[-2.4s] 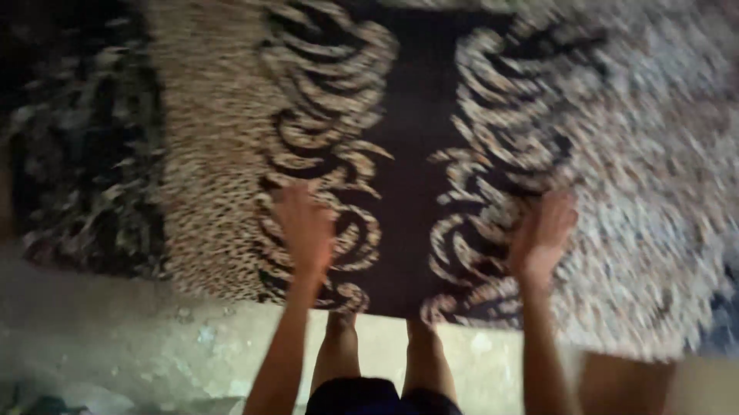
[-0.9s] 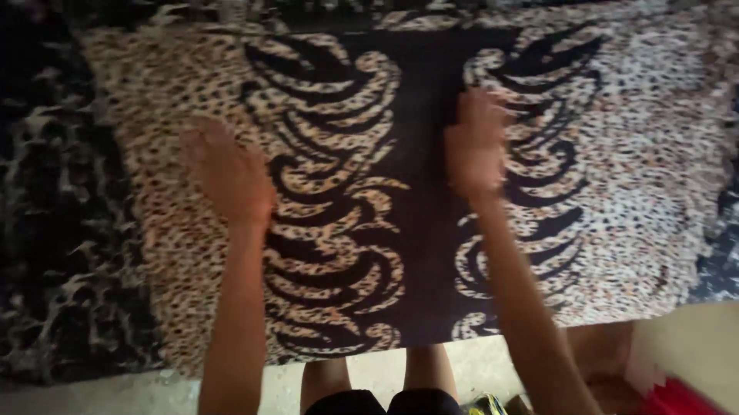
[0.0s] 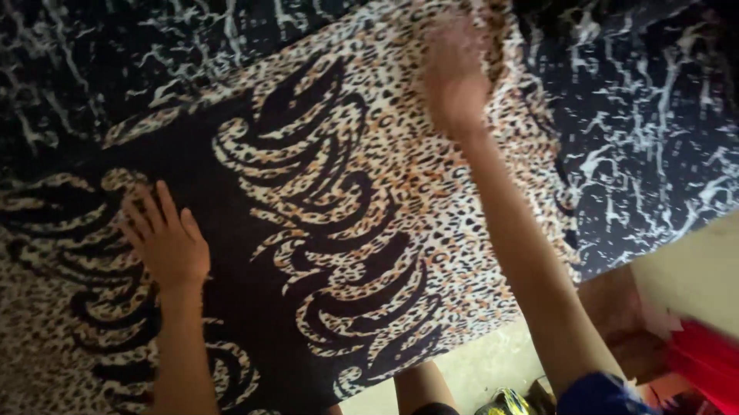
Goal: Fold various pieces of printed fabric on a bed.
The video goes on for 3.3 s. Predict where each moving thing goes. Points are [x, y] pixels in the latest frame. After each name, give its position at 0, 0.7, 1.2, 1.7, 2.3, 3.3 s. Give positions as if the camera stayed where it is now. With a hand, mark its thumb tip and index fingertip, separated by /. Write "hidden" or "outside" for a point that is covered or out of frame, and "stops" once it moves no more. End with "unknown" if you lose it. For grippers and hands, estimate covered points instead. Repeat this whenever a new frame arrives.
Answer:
leopard-print fabric with black swirls: [260, 231] [260, 231] [260, 231] [295, 225] [237, 246] [197, 246]
left hand: [194, 209]/[166, 184] [303, 229]/[284, 201] [304, 248]/[285, 222] outside outside [215, 345]/[213, 335]
right hand: [434, 66]/[444, 38] [435, 230]/[434, 197] [567, 254]/[594, 240] [549, 269]/[549, 254] [355, 262]/[365, 252] [227, 188]/[227, 181]

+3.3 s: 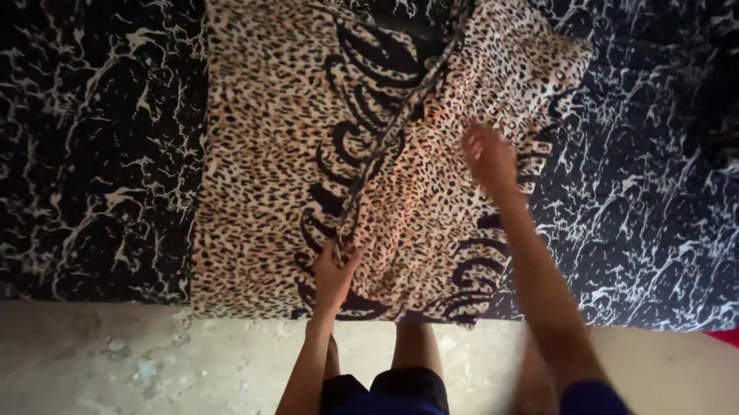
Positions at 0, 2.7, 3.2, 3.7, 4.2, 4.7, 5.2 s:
leopard-print fabric with black swirls: [375, 167] [369, 171] [332, 175] [377, 161] [513, 146] [595, 154] outside
right hand: [463, 142]/[464, 137] [495, 130]/[522, 112] [481, 34]/[474, 39] [599, 62]/[595, 59] outside outside outside

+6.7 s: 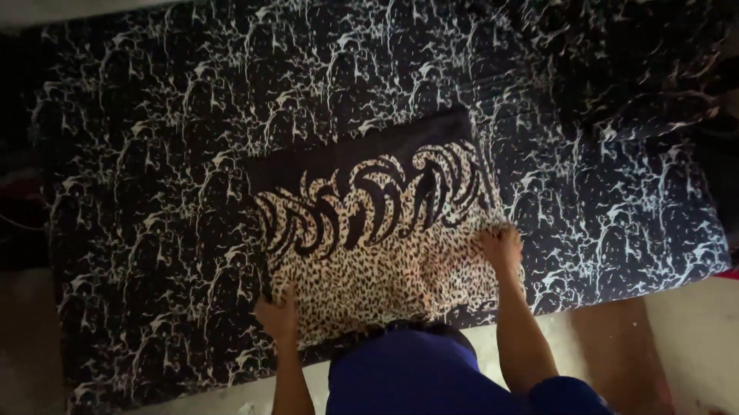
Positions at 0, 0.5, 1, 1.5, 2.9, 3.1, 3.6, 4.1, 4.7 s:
leopard-print fabric with black swirls: [381, 231] [382, 234] [381, 241] [381, 241] [381, 241] [381, 241] [381, 241] [388, 248] [376, 245]
left hand: [292, 285]/[259, 293] [302, 313]/[281, 313] [340, 296]/[327, 277] [340, 279]/[323, 260] [364, 252]/[355, 231] [353, 265]/[342, 245] [362, 321]/[347, 301] [308, 347]/[287, 339] [281, 355]/[271, 364]
right hand: [479, 231]/[503, 218] [498, 253]/[517, 253] [370, 272]/[366, 250] [426, 219]/[430, 204] [386, 257]/[389, 232] [442, 259]/[445, 240] [421, 300]/[416, 276] [521, 298]/[529, 298] [528, 293]/[532, 293]

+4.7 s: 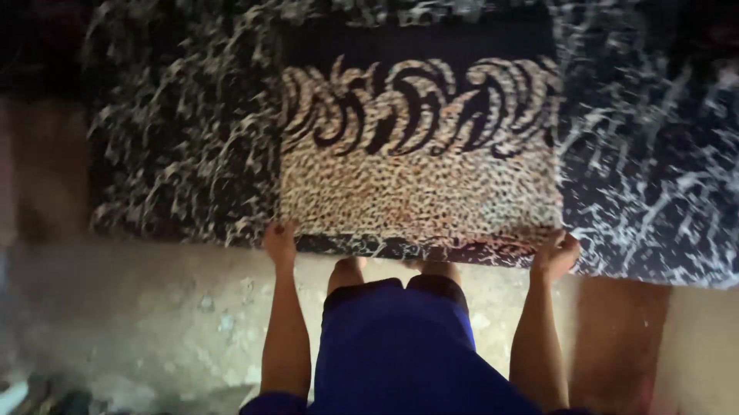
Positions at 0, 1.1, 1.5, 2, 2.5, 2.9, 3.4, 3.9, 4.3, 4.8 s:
leopard-print fabric with black swirls: [418, 133] [430, 123] stops
left hand: [293, 219]/[282, 224] [291, 160]/[264, 148] [380, 117]/[373, 90] [419, 87]/[415, 65] [366, 112]/[358, 92] [346, 157]/[335, 137] [409, 191]/[404, 167] [376, 180]/[362, 159] [331, 178]/[318, 158] [404, 163]/[403, 142]
right hand: [559, 232]/[563, 233] [507, 138]/[530, 124] [453, 106]/[463, 81] [432, 86]/[435, 60] [471, 109]/[482, 92] [544, 160]/[556, 142] [437, 185]/[439, 162] [470, 177]/[480, 167] [510, 180]/[515, 169] [419, 163]/[424, 137]

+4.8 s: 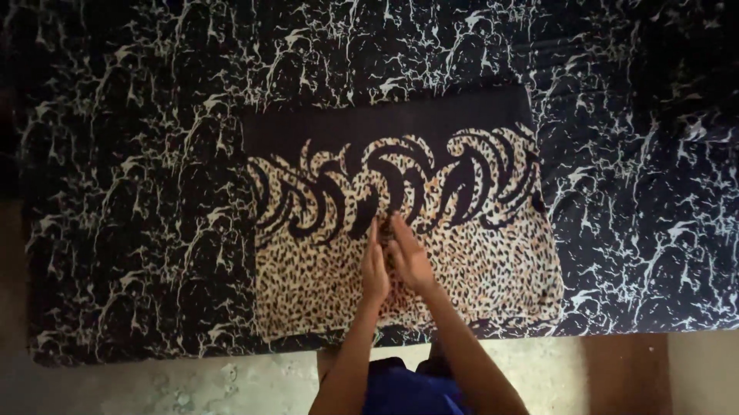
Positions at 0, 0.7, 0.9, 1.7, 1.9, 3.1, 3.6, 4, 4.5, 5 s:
leopard-print fabric with black swirls: [398, 213] [398, 213] [398, 213] [398, 213] [398, 213] [398, 213] [398, 213] [381, 205] [389, 205] [329, 218]
left hand: [377, 245]/[375, 222] [375, 172]/[371, 151] [325, 172]/[324, 162] [318, 192]/[301, 176] [388, 234]/[379, 211] [248, 301]/[224, 294] [280, 306]/[262, 289] [266, 302]/[250, 296] [279, 295]/[271, 288] [307, 279]/[305, 262]
right hand: [393, 244]/[395, 217] [406, 170]/[410, 148] [491, 146]/[495, 133] [471, 174]/[482, 154] [413, 225]/[410, 204] [512, 257]/[535, 245] [463, 276]/[468, 263] [518, 260]/[549, 256] [522, 264]/[527, 261] [396, 253]/[402, 234]

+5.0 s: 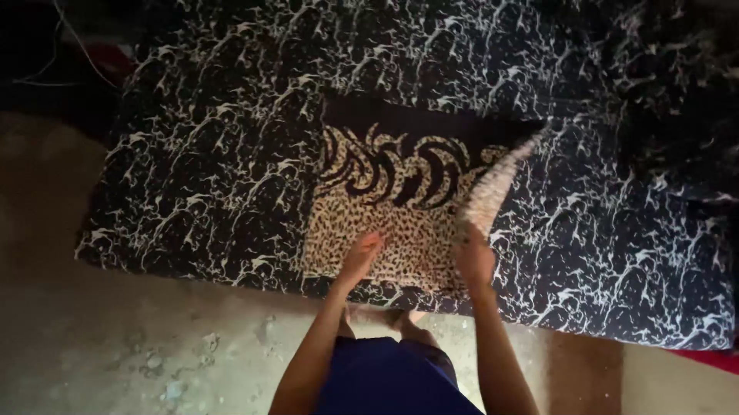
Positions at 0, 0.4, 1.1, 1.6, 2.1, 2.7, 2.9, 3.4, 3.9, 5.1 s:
leopard-print fabric with black swirls: [410, 196] [362, 192] [392, 197] [393, 209] [410, 199] [470, 250] [504, 249] stops
left hand: [377, 242]/[373, 230] [321, 221]/[330, 229] [376, 144]/[361, 132] [360, 176]/[341, 160] [365, 269]/[355, 255] [489, 364]/[500, 346] [511, 333]/[511, 313] [465, 204]/[472, 189] [457, 196]/[459, 175] [426, 234]/[424, 213]
right hand: [457, 241]/[467, 226] [326, 254]/[328, 236] [335, 281]/[336, 271] [375, 268]/[384, 254] [438, 268]/[444, 269] [547, 251]/[563, 243] [606, 241]/[624, 232] [569, 246]/[611, 245] [561, 221]/[565, 210] [554, 286]/[562, 273]

